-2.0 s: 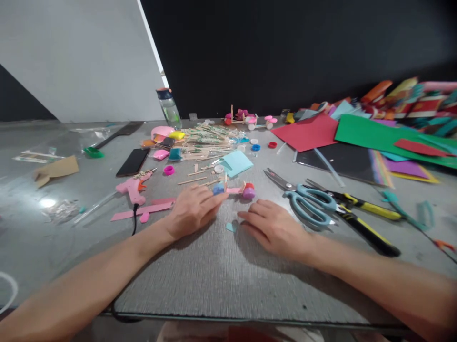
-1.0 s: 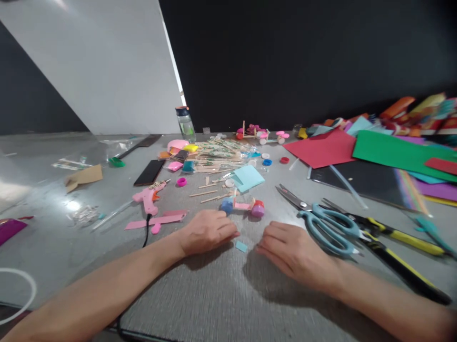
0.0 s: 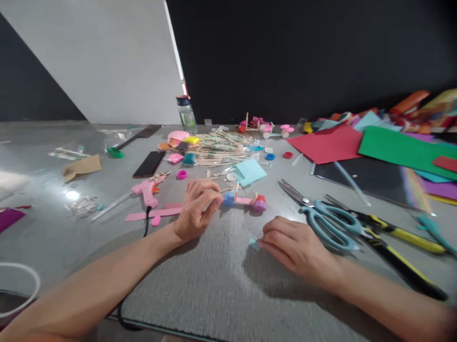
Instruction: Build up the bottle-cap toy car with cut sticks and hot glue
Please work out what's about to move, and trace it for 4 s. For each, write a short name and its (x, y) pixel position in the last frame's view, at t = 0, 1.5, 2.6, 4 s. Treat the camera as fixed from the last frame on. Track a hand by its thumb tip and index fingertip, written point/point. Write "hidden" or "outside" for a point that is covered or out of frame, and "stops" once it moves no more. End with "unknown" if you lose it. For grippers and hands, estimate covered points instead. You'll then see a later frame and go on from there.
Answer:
short wooden stick: hidden hidden (208, 178) (212, 190)
left hand: (218, 198)/(220, 202) (238, 158)/(236, 160) (215, 182)/(211, 178) (214, 191)/(211, 194)
right hand: (265, 239)/(261, 243) (261, 255)/(258, 257) (277, 215)/(272, 215) (273, 221)/(269, 224)

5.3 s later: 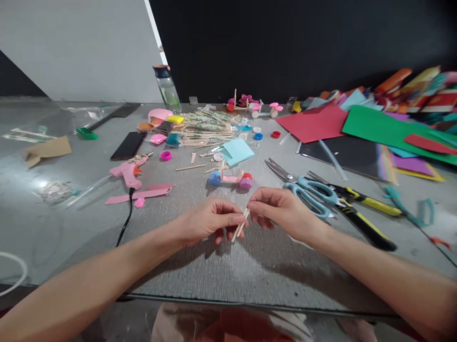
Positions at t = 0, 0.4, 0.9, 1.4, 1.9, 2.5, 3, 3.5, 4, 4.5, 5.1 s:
light blue scissors: (305, 188) (305, 188) (305, 188) (305, 188) (305, 188) (299, 187) (298, 180) (290, 156) (296, 162) stops
short wooden stick: (241, 223) (239, 233) (245, 215) (243, 229) (240, 215) (233, 204) (235, 201) (237, 203) (234, 199) (233, 211) (233, 213)
short wooden stick: (236, 231) (235, 237) (236, 222) (237, 233) (238, 215) (230, 203) (231, 201) (231, 203) (228, 197) (228, 211) (227, 228)
left hand: (249, 218)/(245, 231) (248, 225)/(241, 238) (242, 219)/(236, 232) (245, 223)/(237, 238) (244, 219)/(234, 233) (237, 206)/(240, 215) (238, 207)/(240, 213) (237, 207)/(239, 215) (237, 207)/(238, 211) (236, 213)/(240, 217) (213, 184)/(213, 171)
right hand: (245, 204)/(252, 212) (242, 213)/(247, 220) (248, 199)/(254, 211) (235, 210)/(242, 216) (244, 193)/(247, 200) (306, 197)/(316, 197) (310, 186)/(317, 190) (296, 158)/(302, 162) (348, 201)/(359, 199) unknown

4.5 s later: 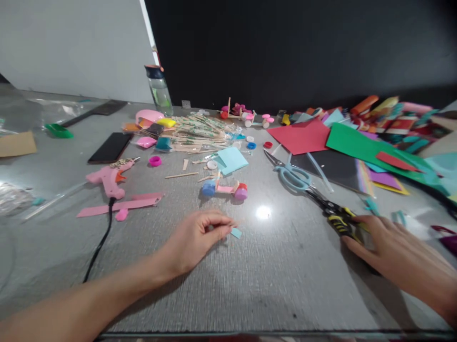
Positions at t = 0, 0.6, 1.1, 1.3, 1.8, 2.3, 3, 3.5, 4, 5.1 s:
yellow and black snips: (340, 214) (345, 217) (345, 217) (345, 217) (345, 217) (345, 217) (339, 215) (371, 226) (325, 250) (260, 241)
short wooden stick: (230, 226) (229, 227) (229, 227) (229, 227) (229, 227) (229, 227) (229, 227) (233, 228) (238, 200) (239, 210)
short wooden stick: (226, 226) (228, 248) stops
left hand: (233, 228)/(237, 232) (209, 195)/(209, 182) (212, 191)/(218, 181) (212, 191)/(217, 177) (213, 192)/(213, 178) (211, 186)/(210, 169) (223, 196)/(224, 194) (225, 227)/(223, 233) (238, 217)/(241, 216) (234, 222)/(240, 221)

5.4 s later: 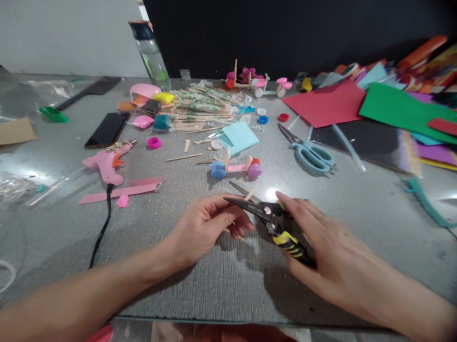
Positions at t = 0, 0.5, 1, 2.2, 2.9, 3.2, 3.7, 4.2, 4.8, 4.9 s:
yellow and black snips: (280, 228) (293, 236) (297, 241) (288, 240) (281, 237) (280, 235) (283, 233) (281, 234) stops
short wooden stick: (249, 196) (248, 203) (248, 207) (249, 205) stops
left hand: (244, 210)/(254, 209) (251, 215)/(259, 226) (250, 220)/(259, 225) (243, 219)/(245, 235) (241, 212)/(233, 237) (241, 214)/(234, 237) (246, 215)/(244, 234) (242, 216)/(240, 243) (242, 217)/(240, 239) (241, 218)/(238, 240)
right hand: (291, 246)/(277, 197) (302, 258)/(275, 214) (302, 263)/(275, 213) (302, 264)/(278, 233) (292, 255)/(277, 235) (290, 255)/(276, 234) (296, 255)/(275, 227) (295, 256)/(275, 229) (295, 253)/(275, 225) (292, 252)/(273, 222)

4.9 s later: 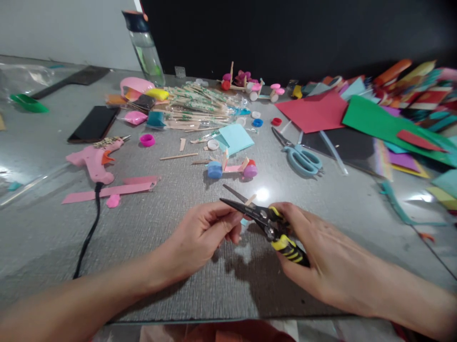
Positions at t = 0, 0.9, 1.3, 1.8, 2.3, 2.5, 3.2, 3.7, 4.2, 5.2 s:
yellow and black snips: (275, 232) (274, 231) (275, 232) (276, 231) (275, 232) (277, 232) (281, 235) (281, 236) (283, 239) (302, 206)
short wooden stick: (248, 202) (248, 204) (249, 207) (248, 207) (250, 209) (250, 208) (254, 207) (254, 207) (256, 209) (248, 210)
left hand: (240, 217)/(237, 239) (236, 219)/(232, 242) (241, 220)/(239, 242) (238, 221)/(233, 243) (244, 222)/(243, 241) (243, 222)/(245, 236) (248, 215)/(248, 222) (248, 218)/(252, 225) (251, 219)/(251, 232) (242, 213)/(240, 226)
right hand: (287, 249)/(270, 221) (284, 249)/(270, 219) (284, 249)/(273, 221) (286, 251)/(272, 220) (287, 250)/(274, 221) (290, 253)/(275, 225) (292, 250)/(277, 217) (292, 256)/(274, 223) (293, 259)/(274, 223) (300, 219)/(306, 199)

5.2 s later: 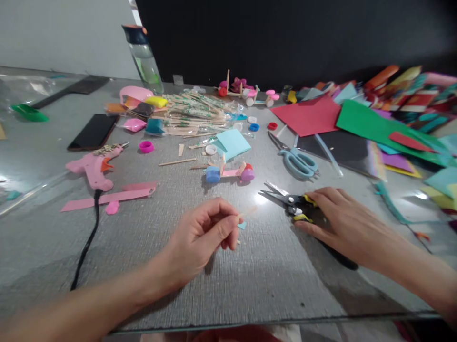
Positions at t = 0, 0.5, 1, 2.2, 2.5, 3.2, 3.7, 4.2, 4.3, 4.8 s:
yellow and black snips: (300, 209) (310, 206) stops
short wooden stick: (246, 214) (249, 232) (253, 244) (240, 216) (241, 225) (241, 231) (242, 229) (240, 223) (239, 220) (239, 218)
left hand: (241, 217)/(238, 230) (246, 234)/(241, 249) (250, 240)/(243, 257) (245, 219)/(242, 226) (248, 223)/(246, 230) (254, 226)/(249, 237) (248, 222)/(243, 241) (250, 225)/(241, 230) (246, 220)/(240, 228) (247, 222)/(244, 229)
right hand: (298, 222)/(304, 202) (253, 233)/(261, 243) (256, 248)/(266, 260) (251, 211)/(252, 223) (246, 216)/(248, 222) (240, 221)/(249, 225) (243, 217)/(252, 222) (243, 220)/(251, 235) (238, 229)/(248, 240) (235, 234)/(244, 241)

